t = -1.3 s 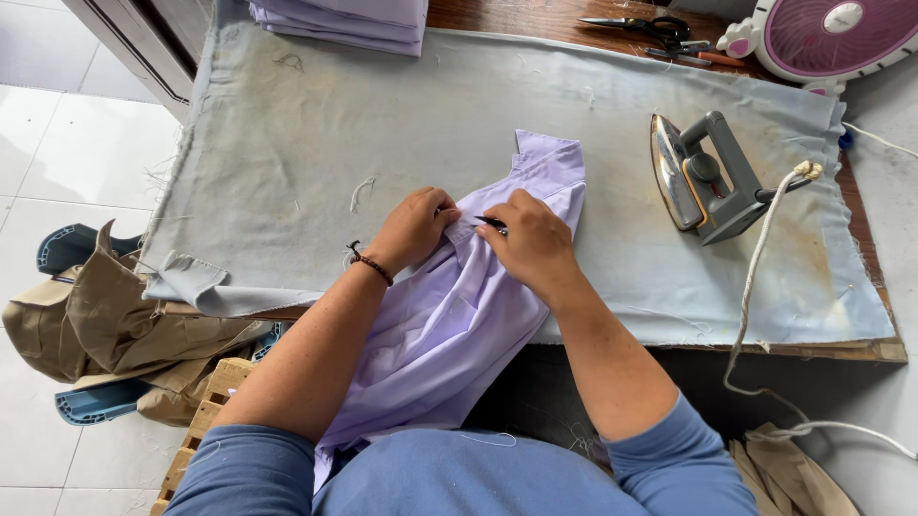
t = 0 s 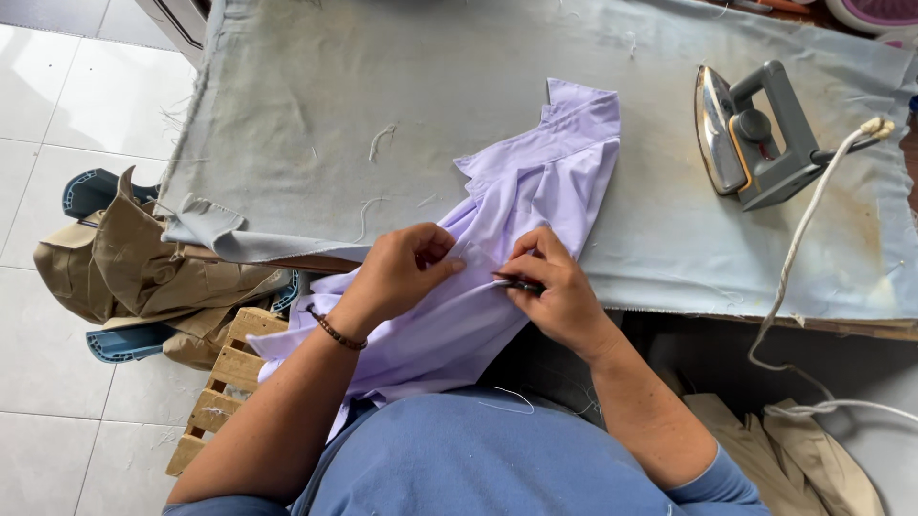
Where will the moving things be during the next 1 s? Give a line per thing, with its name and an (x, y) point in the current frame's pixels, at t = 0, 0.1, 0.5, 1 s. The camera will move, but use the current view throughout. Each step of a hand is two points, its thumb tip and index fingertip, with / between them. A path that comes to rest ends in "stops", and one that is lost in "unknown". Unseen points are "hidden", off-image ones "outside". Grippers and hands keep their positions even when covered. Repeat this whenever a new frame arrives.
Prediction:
left hand: (461, 270)/(451, 253) (465, 266)/(457, 255) (487, 271)/(487, 251) (492, 274)/(488, 253)
right hand: (500, 285)/(500, 275) (518, 290)/(516, 283) (505, 278)/(514, 251) (507, 269)/(508, 258)

